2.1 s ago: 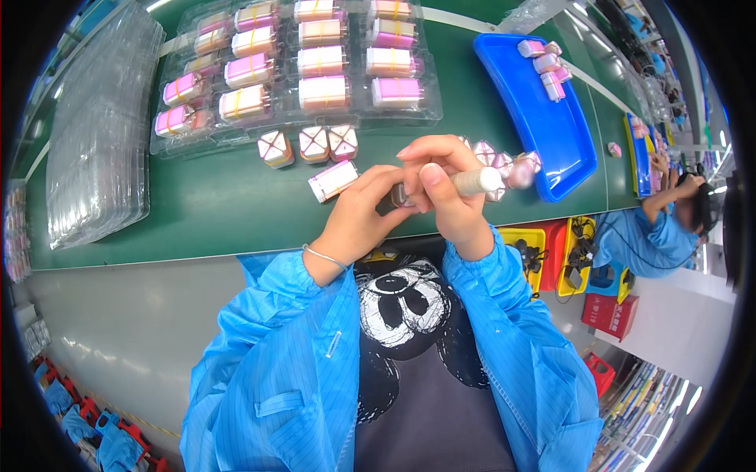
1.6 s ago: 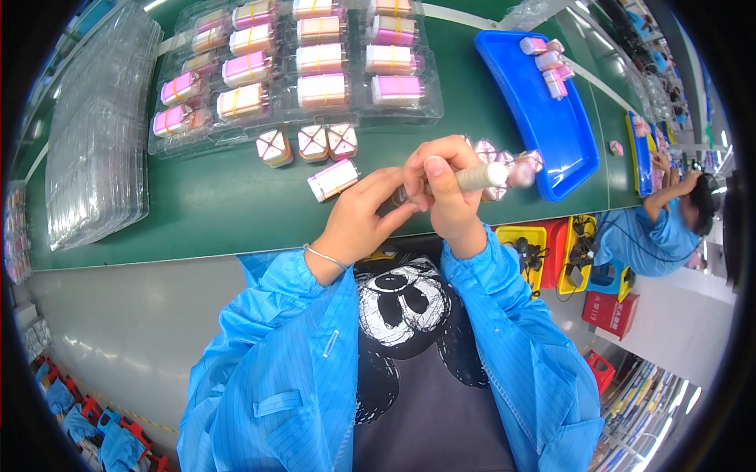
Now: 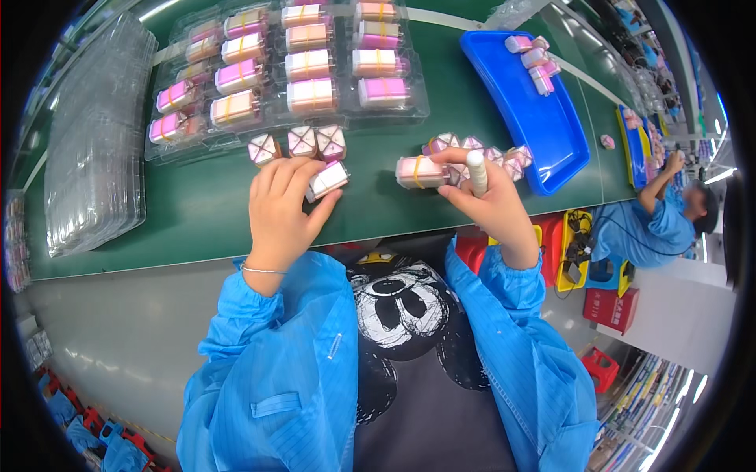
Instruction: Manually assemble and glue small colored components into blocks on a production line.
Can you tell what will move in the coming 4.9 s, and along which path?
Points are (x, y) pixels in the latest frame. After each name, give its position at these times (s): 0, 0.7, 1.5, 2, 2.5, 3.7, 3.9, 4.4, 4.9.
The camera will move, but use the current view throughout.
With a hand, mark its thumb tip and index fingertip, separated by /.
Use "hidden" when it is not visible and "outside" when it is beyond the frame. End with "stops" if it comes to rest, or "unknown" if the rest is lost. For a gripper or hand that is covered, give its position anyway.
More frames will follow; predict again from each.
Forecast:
scraper tool with white wrapped handle: (478, 183) (495, 180) (429, 185) (432, 186) (429, 188) (431, 177) (428, 171) (435, 177) (458, 176)
rubber-banded pink and white block: (327, 179) (383, 201) (378, 201) (377, 205) (375, 207) (371, 208) (377, 208) (387, 209) (384, 184)
left hand: (329, 191)/(322, 162) (384, 219)/(380, 185) (385, 217)/(382, 182) (392, 218)/(388, 190) (391, 217)/(389, 191) (298, 175)/(381, 161) (306, 174)/(374, 162) (351, 181)/(381, 176) (386, 207)/(376, 166)
right hand: (444, 193)/(437, 160) (487, 147)/(469, 118) (396, 174)/(371, 160) (396, 172)/(379, 172) (392, 171)/(378, 172) (397, 171)/(381, 172) (394, 172)/(388, 186) (401, 188)/(384, 179) (422, 166)/(411, 144)

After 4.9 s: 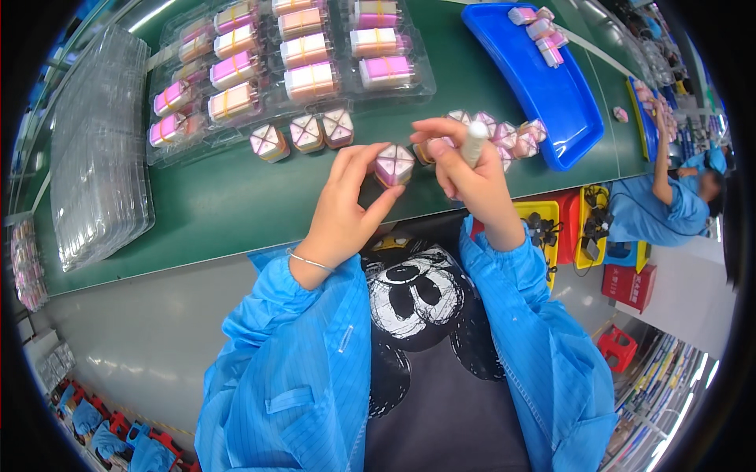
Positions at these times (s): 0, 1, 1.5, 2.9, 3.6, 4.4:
scraper tool with white wrapped handle: (470, 153) (456, 167) (451, 182) (439, 161) (460, 154) (449, 202)
rubber-banded pink and white block: (393, 166) (386, 176) (389, 175) (389, 188) (417, 183) (372, 187)
left hand: (397, 189)/(384, 147) (397, 188)/(384, 159) (395, 187)/(385, 158) (314, 140)/(382, 137) (407, 231)/(388, 144) (369, 227)/(349, 137)
right hand: (432, 145)/(419, 122) (447, 140)/(427, 129) (431, 157)/(414, 154) (396, 161)/(390, 158) (423, 155)/(404, 150) (402, 243)/(385, 142)

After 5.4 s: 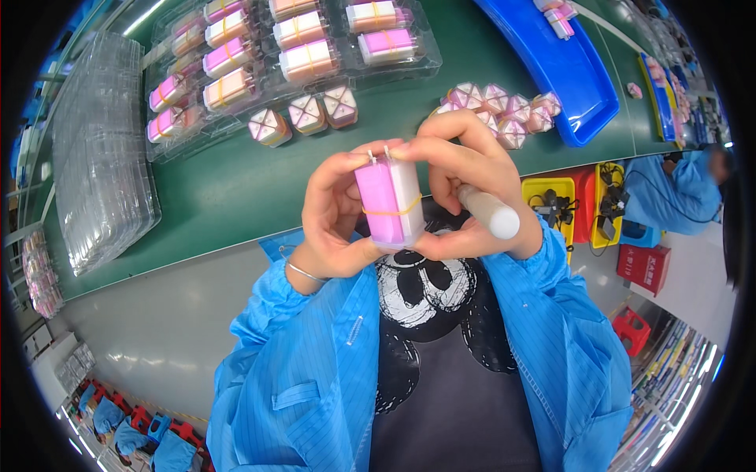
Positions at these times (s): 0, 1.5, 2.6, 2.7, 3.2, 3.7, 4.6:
scraper tool with white wrapped handle: (476, 203) (499, 219) (495, 215) (494, 216) (489, 212) (491, 213) (495, 211)
rubber-banded pink and white block: (390, 202) (407, 220) (405, 217) (403, 217) (404, 219) (403, 219) (400, 209)
left hand: (400, 259)/(360, 153) (418, 260)/(377, 164) (426, 281)/(377, 164) unknown
right hand: (411, 232)/(392, 151) (419, 276)/(415, 158) (415, 263)/(411, 155) (416, 265)/(411, 158) (419, 261)/(408, 158) (417, 262)/(394, 163) (418, 255)/(402, 144)

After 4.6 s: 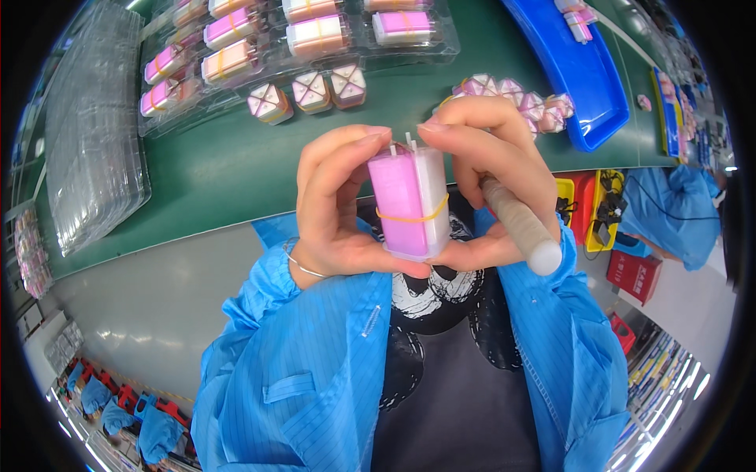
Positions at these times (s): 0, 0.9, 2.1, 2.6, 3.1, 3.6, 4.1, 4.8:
scraper tool with white wrapped handle: (512, 214) (495, 188) (446, 128) (439, 128) (436, 128) (440, 138) stops
rubber-banded pink and white block: (410, 202) (403, 169) (392, 141) (389, 141) (392, 142) (383, 139) stops
left hand: (427, 287)/(378, 136) (437, 233)/(381, 116) (406, 159)/(385, 111) (401, 166)/(392, 117) (401, 160)/(399, 119) (393, 151)/(387, 116) (388, 140)/(386, 119) (387, 141)/(392, 124)
right hand: (424, 251)/(421, 132) (437, 212)/(418, 112) (411, 127)/(402, 117) (405, 131)/(395, 107) (401, 133)/(392, 97) (402, 139)/(401, 107) (399, 139)/(401, 115) (401, 139)/(407, 120)

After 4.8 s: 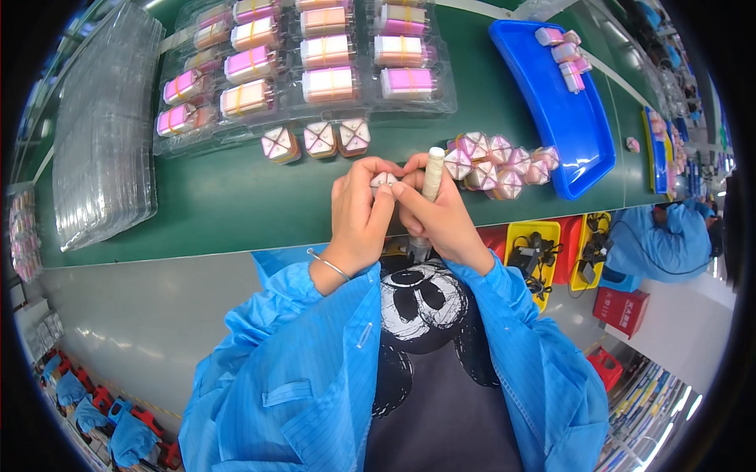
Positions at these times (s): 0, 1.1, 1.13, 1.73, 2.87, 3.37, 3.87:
scraper tool with white wrapped handle: (431, 185) (471, 180) (466, 178) (454, 184) (447, 232) (453, 240) (446, 252)
rubber-banded pink and white block: (384, 185) (390, 186) (390, 186) (367, 204) (372, 209) (381, 208) (370, 218)
left hand: (385, 187)/(391, 172) (396, 202)/(392, 162) (397, 202)/(393, 162) (337, 176)/(385, 158) (347, 205)/(350, 139) (388, 230)/(359, 146) (404, 248)/(364, 158)
right hand: (398, 187)/(405, 169) (474, 142)/(471, 124) (468, 142)/(464, 124) (410, 189)/(397, 157) (386, 241)/(398, 173) (389, 241)/(402, 190) (387, 249)/(387, 202)

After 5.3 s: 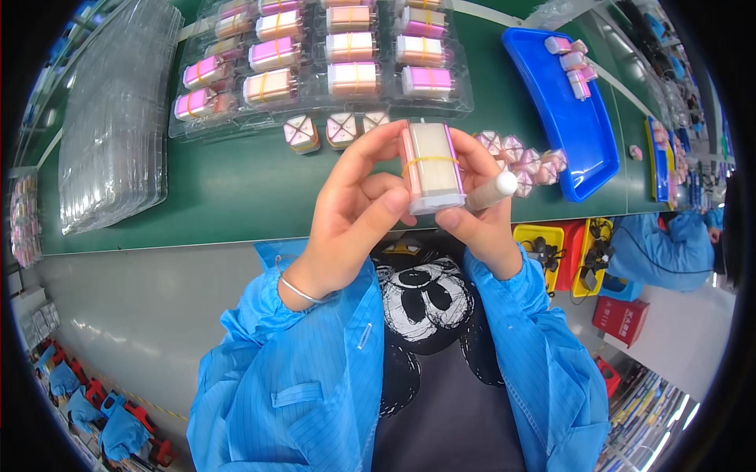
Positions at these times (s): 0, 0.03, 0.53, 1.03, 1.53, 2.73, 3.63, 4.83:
scraper tool with white wrapped handle: (482, 196) (483, 196) (478, 198) (490, 192) (491, 183) (588, 195) (642, 169) (626, 166)
rubber-banded pink and white block: (431, 166) (432, 167) (425, 153) (449, 163) (449, 160) (580, 157) (644, 163) (666, 187)
left hand: (400, 192)/(394, 122) (403, 194)/(394, 122) (423, 201)/(389, 113) (424, 190)/(415, 133) (424, 208)/(421, 148) (395, 198)/(399, 182) (368, 194)/(374, 186) (392, 185)/(395, 179)
right hand: (432, 216)/(436, 126) (435, 216)/(436, 126) (435, 195)/(432, 127) (466, 183)/(431, 144) (480, 164)/(427, 145) (552, 177)/(572, 154) (638, 165)/(645, 173) (623, 167)/(627, 162)

